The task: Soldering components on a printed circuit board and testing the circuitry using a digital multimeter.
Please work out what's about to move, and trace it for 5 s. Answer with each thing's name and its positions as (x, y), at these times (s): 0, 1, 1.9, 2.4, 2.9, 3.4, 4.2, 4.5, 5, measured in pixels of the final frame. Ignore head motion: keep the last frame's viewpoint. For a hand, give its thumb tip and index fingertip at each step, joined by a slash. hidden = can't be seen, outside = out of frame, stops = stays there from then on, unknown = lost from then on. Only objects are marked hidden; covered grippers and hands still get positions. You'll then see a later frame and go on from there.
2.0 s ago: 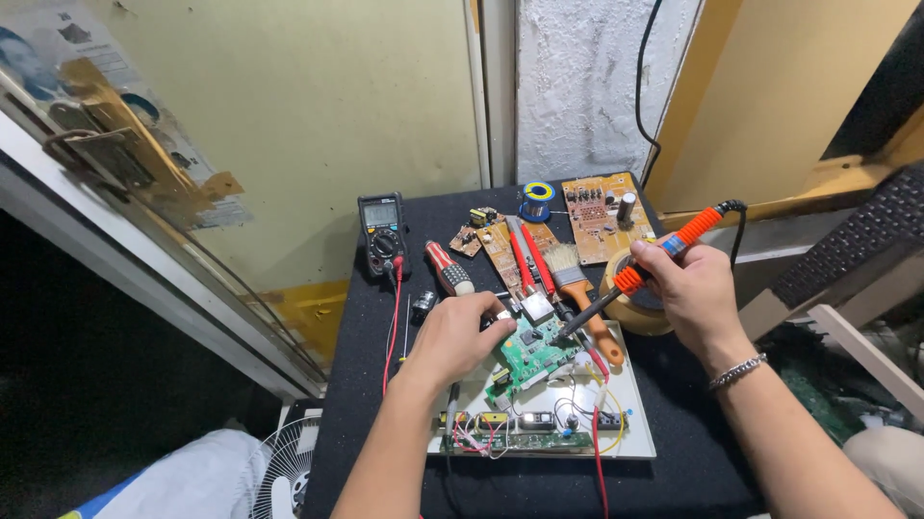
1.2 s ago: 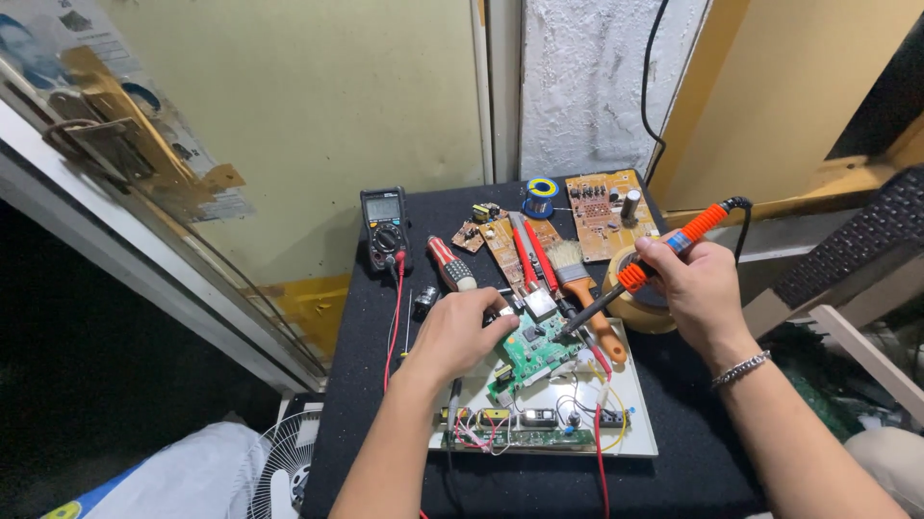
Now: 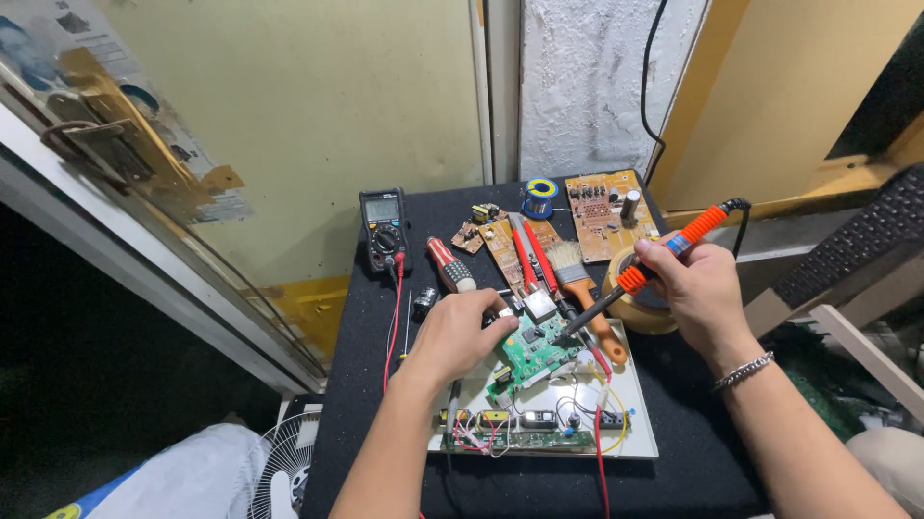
orange soldering iron: (647, 267) (647, 266) (648, 267) (649, 267) (649, 266) (650, 266) (649, 267) (645, 267) (669, 261)
right hand: (632, 245)/(638, 262) (634, 241)/(640, 259) (634, 243)/(641, 260) (632, 244)/(639, 262) (626, 243)/(632, 258) (637, 245)/(643, 260) (633, 244)/(638, 261) (627, 244)/(635, 262) (676, 232)/(674, 256)

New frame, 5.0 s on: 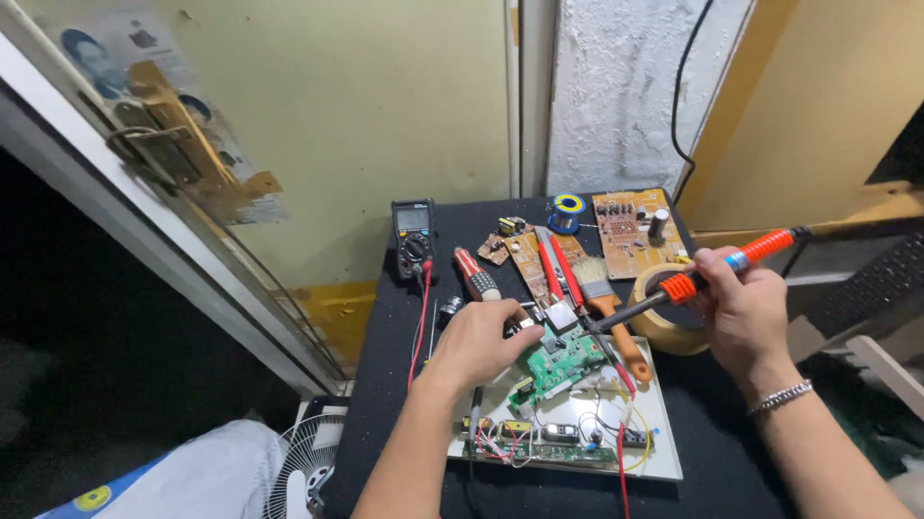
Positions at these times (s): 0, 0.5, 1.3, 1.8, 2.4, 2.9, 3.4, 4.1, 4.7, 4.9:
orange soldering iron: (696, 280) (703, 248) (763, 234) (735, 241) (705, 275) (686, 296) (680, 294) stops
blue solder wire spool: (566, 213) (566, 213) (561, 207) (511, 201) (505, 311) (511, 327) stops
left hand: (541, 329)/(523, 328) (499, 262)/(498, 263) (578, 222)/(570, 178) (527, 205)/(525, 168) (507, 328)/(512, 284) (516, 341)/(525, 301) stops
right hand: (704, 251)/(701, 275) (703, 262)/(705, 233) (749, 252)/(764, 215) (733, 250)/(736, 226) (723, 255)/(718, 266) (696, 274)/(694, 283) (686, 273)/(686, 282) stops

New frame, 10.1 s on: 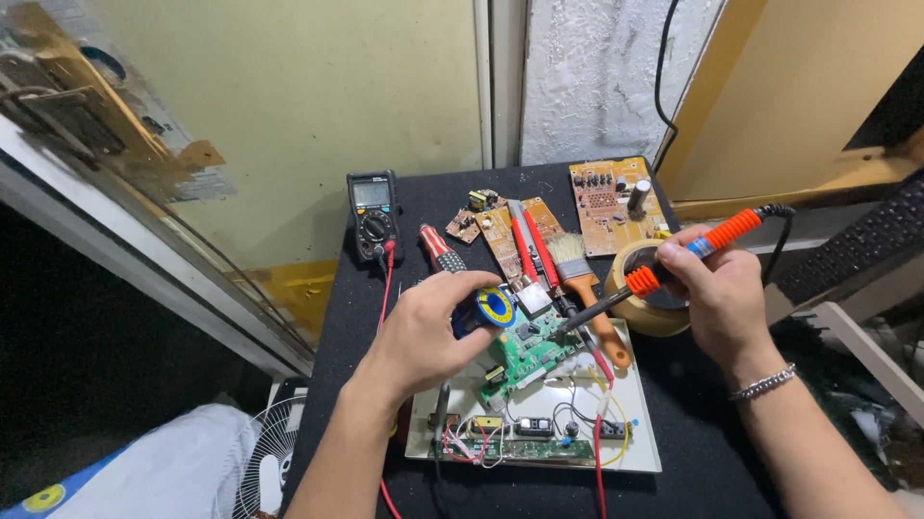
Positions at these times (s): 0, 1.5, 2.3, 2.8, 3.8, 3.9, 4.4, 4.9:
orange soldering iron: (661, 268) (662, 268) (662, 269) (662, 270) (660, 269) (660, 270) (679, 256) (702, 236)
blue solder wire spool: (484, 311) (484, 312) (484, 313) (484, 314) (483, 313) (479, 305) (352, 246) (342, 290)
left hand: (491, 327)/(496, 282) (491, 327)/(498, 283) (490, 328)/(498, 285) (492, 330)/(498, 285) (488, 327)/(497, 283) (487, 317)/(490, 275) (370, 241)/(338, 241) (353, 282)/(326, 270)
right hand: (665, 247)/(666, 261) (666, 247)/(667, 261) (666, 248)/(669, 259) (664, 250)/(667, 262) (663, 248)/(665, 263) (663, 248)/(664, 264) (701, 228)/(693, 240) (736, 223)/(718, 231)

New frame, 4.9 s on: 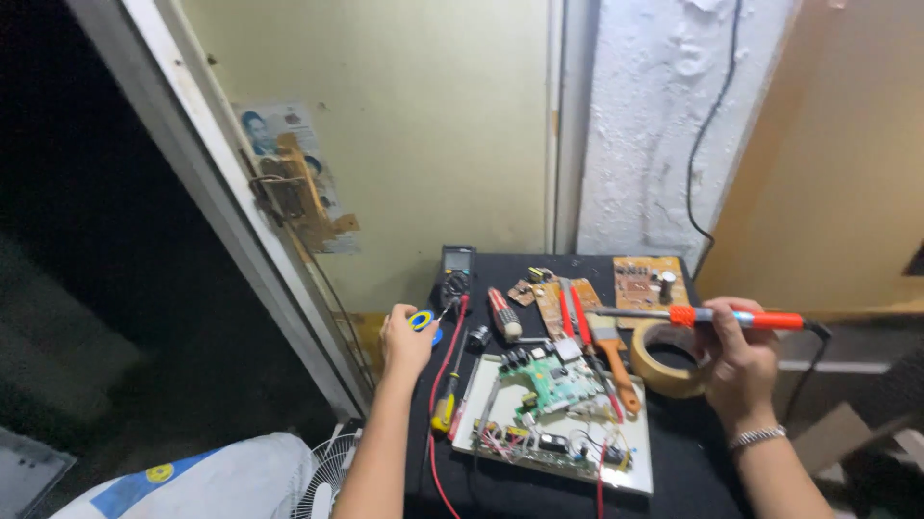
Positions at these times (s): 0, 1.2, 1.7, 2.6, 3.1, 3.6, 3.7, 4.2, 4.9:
orange soldering iron: (700, 316) (690, 450) (661, 443) hidden hidden hidden hidden hidden hidden
red multimeter probe: (608, 391) (608, 391) (608, 391) (608, 391) (608, 391) (596, 396) (600, 392) (603, 331) (619, 361)
right hand: (725, 307)/(714, 313) (714, 462)/(699, 468) (681, 450)/(671, 458) (819, 515)/(801, 507) (607, 414)/(614, 401) (600, 414)/(594, 399) (607, 403)/(595, 389) (613, 343)/(606, 330) (585, 363)/(579, 352)

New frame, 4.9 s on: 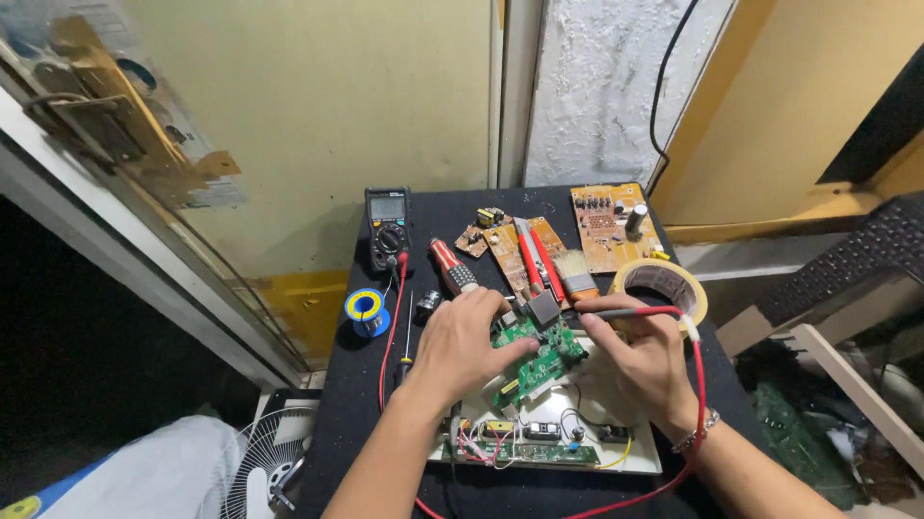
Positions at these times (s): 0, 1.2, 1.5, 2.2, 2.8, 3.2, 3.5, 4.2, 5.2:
right hand: (580, 318)/(571, 306) (577, 323)/(567, 325) stops

